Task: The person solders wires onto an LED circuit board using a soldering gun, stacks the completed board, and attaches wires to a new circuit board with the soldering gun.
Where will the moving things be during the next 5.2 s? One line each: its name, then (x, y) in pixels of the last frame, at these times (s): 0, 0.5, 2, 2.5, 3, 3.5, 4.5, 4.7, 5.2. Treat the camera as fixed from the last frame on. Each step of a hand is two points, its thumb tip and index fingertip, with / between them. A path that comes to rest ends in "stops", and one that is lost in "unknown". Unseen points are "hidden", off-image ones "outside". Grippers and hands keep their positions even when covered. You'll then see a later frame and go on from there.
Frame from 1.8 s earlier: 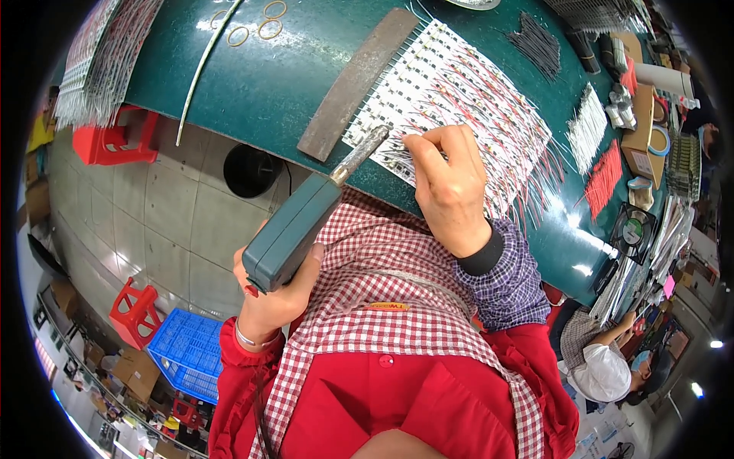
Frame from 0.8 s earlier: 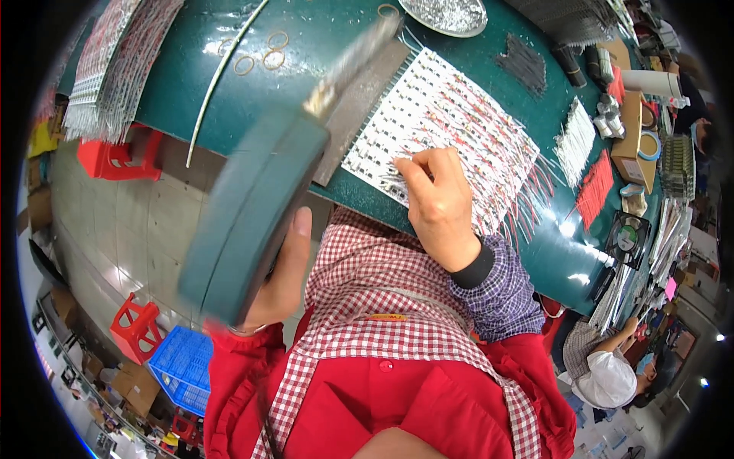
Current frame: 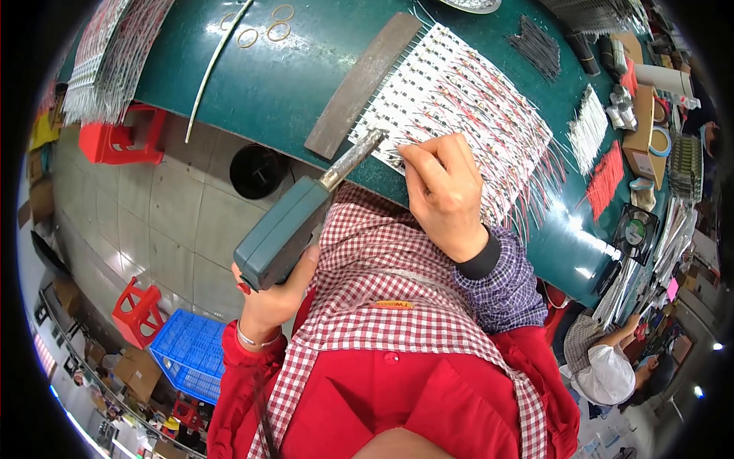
dark green soldering gun: (296, 216) (307, 221) (304, 222) (299, 219) (294, 216) (301, 225) (293, 227) (278, 214) (292, 44)
left hand: (314, 253)/(305, 234) (319, 256)/(313, 240) (316, 253)/(312, 231) (319, 252)/(313, 238) (317, 248)/(308, 230) (319, 257)/(310, 241) (310, 258)/(305, 237) (301, 244)/(289, 216) (305, 60)/(313, 67)

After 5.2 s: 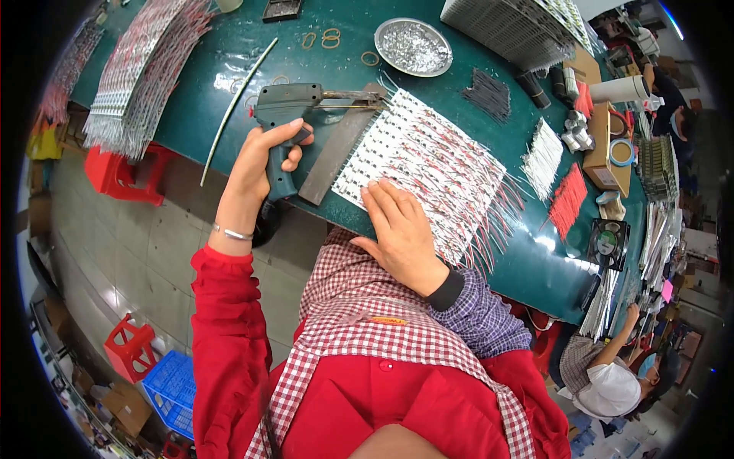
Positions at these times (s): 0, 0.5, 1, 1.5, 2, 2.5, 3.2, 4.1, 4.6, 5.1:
dark green soldering gun: (287, 108) (226, 145) (203, 144) (258, 112) (242, 89) (180, 157) (181, 284) (176, 231) (222, 193) (215, 209)
LED circuit board with red and white wires: (422, 170) (422, 170) (422, 170) (417, 167) (419, 178) (423, 206) hidden (138, 51) stops
LED circuit board with white wires: (560, 17) (560, 17) (560, 17) (560, 17) (560, 17) (560, 17) (560, 17) (560, 17) outside outside
flat brown metal bar: (341, 143) (341, 143) (314, 105) (317, 88) (317, 88) (317, 88) (317, 88) (318, 110) (323, 117) (323, 117)
left hand: (297, 122)/(303, 128) (246, 161)/(257, 152) (223, 158)/(231, 148) (274, 122)/(284, 116) (264, 96)/(273, 89) (196, 165)/(207, 148) (194, 286)/(193, 271) (193, 244)/(195, 221) (239, 209)/(248, 188) (235, 220)/(242, 199)
right hand: (361, 244)/(367, 191) (354, 239)/(352, 175) (326, 174)/(324, 130) (349, 235)/(363, 171) (364, 252)/(366, 195) (412, 269)/(403, 256) (128, 36)/(105, 41) (305, 120)/(308, 95) (558, 14)/(570, 23) (576, 5)/(574, 6)

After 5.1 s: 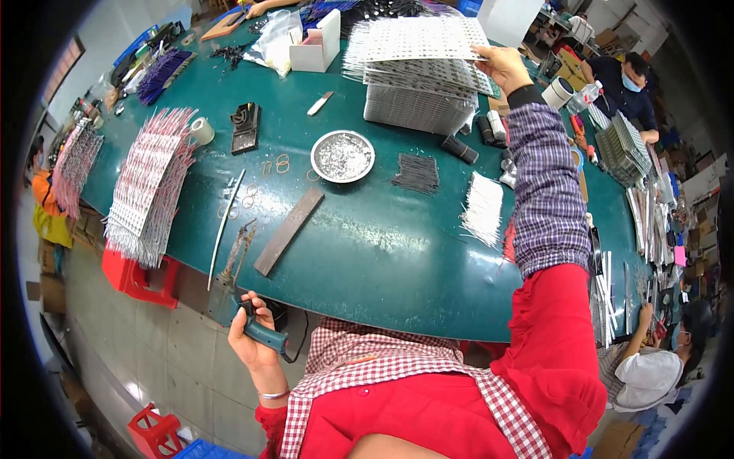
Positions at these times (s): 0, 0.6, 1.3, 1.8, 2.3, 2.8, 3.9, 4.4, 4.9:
dark green soldering gun: (225, 303) (212, 303) (207, 317) (203, 323) (207, 314) (227, 278) (191, 240) (229, 261) (248, 258)
LED circuit board with white wires: (420, 39) (383, 257) (372, 268) (372, 268) (372, 268) (383, 255) (347, 247) stops
flat brown metal bar: (289, 231) (289, 231) (287, 232) (291, 245) (320, 242) (283, 223) stops
left hand: (240, 310)/(244, 294) (227, 314)/(231, 295) (222, 330)/(223, 312) (218, 335)/(219, 318) (223, 329)/(224, 312) (246, 305)/(251, 283) (217, 270)/(218, 238) (258, 288)/(251, 262) (277, 283)/(267, 253)
right hand: (472, 48)/(474, 48) (432, 297)/(441, 284) (301, 236)/(274, 228) (305, 254)/(273, 256) (337, 260)/(312, 257) (393, 283)/(396, 241) (429, 229)/(431, 222) (413, 172)/(415, 167) (420, 169)/(418, 164)

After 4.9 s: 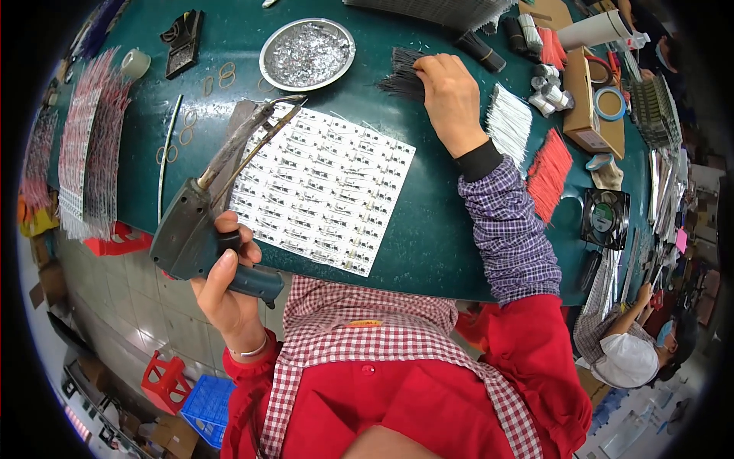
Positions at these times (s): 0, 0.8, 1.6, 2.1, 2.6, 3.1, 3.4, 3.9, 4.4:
dark green soldering gun: (187, 227) (327, 214) (334, 212) (322, 217) (323, 227) (331, 227) (317, 234) (315, 242) (323, 244)
small bunch of black wires: (411, 76) (415, 156) (410, 159) (414, 157) (408, 171) (407, 171) (407, 171) (402, 181) (400, 183)
left hand: (228, 254)/(211, 212) (345, 247)/(336, 231) (347, 249)/(347, 235) (340, 247)/(333, 233) (338, 254)/(331, 239) (340, 256)/(335, 239) (335, 261)/(328, 249) (328, 266)/(323, 248) (330, 269)/(327, 250)
right hand: (423, 74)/(421, 67) (435, 170)/(425, 156) (431, 177)/(423, 156) (431, 175)/(425, 157) (427, 188)/(420, 168) (426, 189)/(420, 169) (426, 188)/(421, 169) (421, 197)/(417, 178) (419, 197)/(415, 180)

